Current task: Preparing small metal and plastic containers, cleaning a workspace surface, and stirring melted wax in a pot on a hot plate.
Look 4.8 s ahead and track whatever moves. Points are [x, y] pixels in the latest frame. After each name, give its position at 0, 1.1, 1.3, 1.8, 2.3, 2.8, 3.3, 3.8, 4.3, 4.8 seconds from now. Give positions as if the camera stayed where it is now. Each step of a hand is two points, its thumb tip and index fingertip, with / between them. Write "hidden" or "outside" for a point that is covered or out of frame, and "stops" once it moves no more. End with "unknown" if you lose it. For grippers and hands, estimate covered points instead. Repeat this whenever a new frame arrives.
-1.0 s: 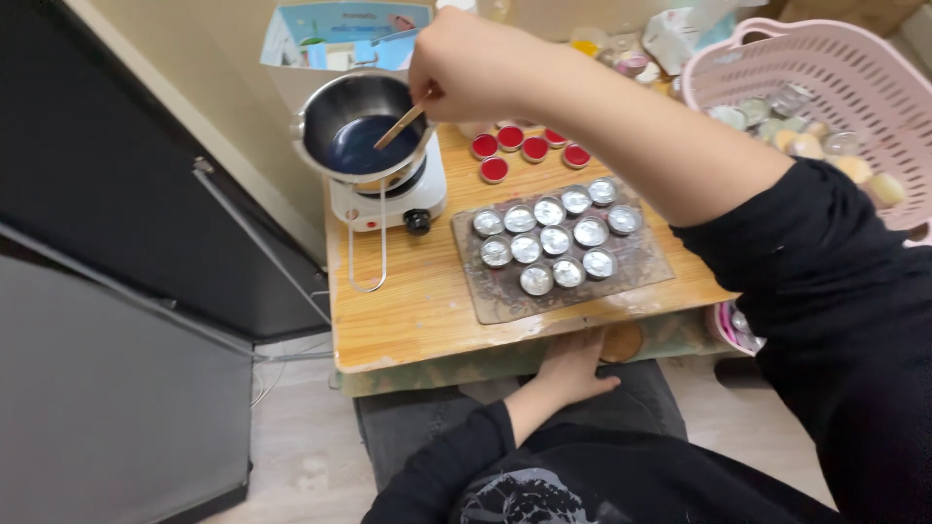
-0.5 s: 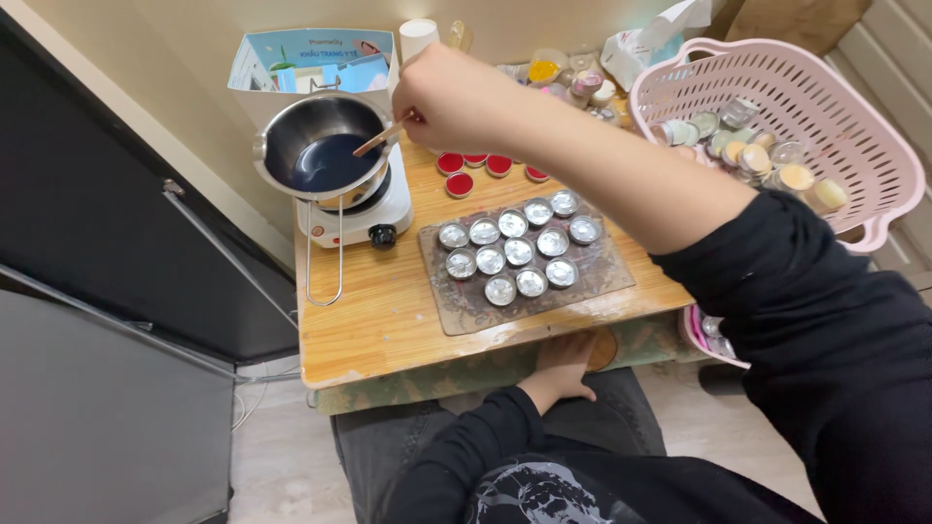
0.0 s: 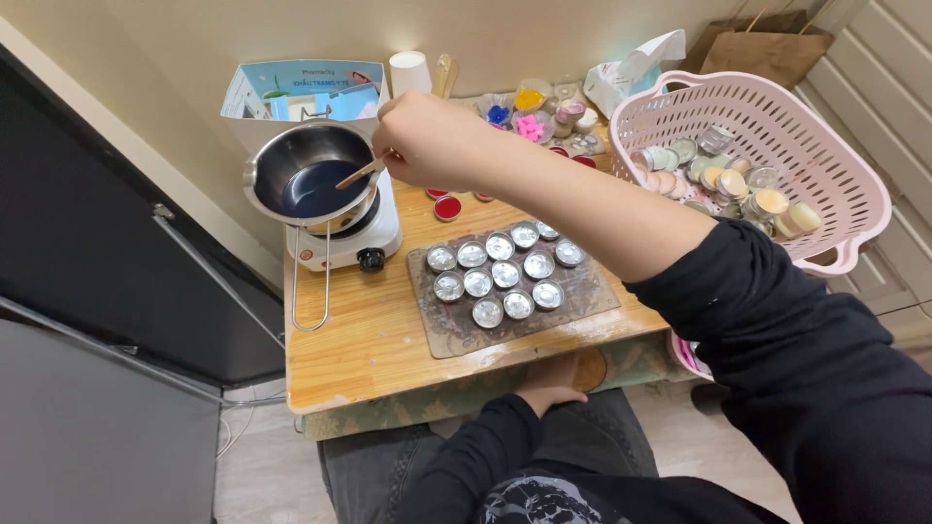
steel melting pot with wire handle: [313, 175] [313, 175] [313, 175] [313, 175] [314, 185] [309, 193] [298, 244] [321, 316] [349, 336] [350, 332]
wooden stirring stick: [361, 173] [350, 168] [355, 173] [365, 173] [337, 168] [330, 194] [324, 241] [338, 313] [368, 331] [365, 339]
round wooden coaster: [588, 368] [370, 362] [370, 350] [355, 341] [355, 341] [355, 341] [355, 341] [355, 341] hidden hidden
left hand: [586, 402]/[582, 346] [418, 378]/[360, 316] [422, 366]/[367, 309] [365, 341]/[326, 313] [325, 269]/[373, 267] [330, 268]/[348, 288] [324, 333]/[339, 355] [347, 412]/[362, 438] [372, 429]/[379, 457] [372, 422]/[381, 451]
right hand: [390, 157]/[386, 160] [385, 154]/[377, 147] [386, 157]/[378, 149] [389, 157]/[383, 151] [354, 159]/[357, 154] [353, 179]/[355, 179] [348, 226]/[352, 223] [362, 297]/[363, 294] [390, 317]/[393, 314] [394, 326]/[396, 323]

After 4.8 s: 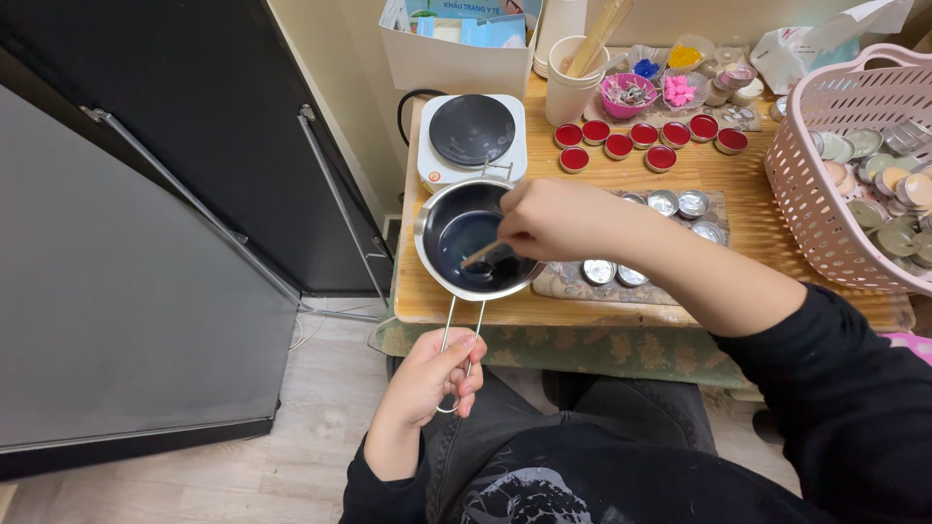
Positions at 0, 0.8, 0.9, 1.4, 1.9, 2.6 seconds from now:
wooden stirring stick: [484, 253] [509, 220] [526, 211] [534, 215] [538, 187] [594, 52]
left hand: [470, 334]/[472, 363] [453, 323]/[484, 348] [456, 324]/[482, 345] [469, 329]/[478, 355] [470, 332]/[475, 359] [468, 349]/[470, 378]
right hand: [515, 247]/[516, 245] [548, 216]/[541, 208] [564, 207]/[560, 198] [578, 212]/[579, 202] [599, 173]/[598, 165] [612, 41]/[626, 33]

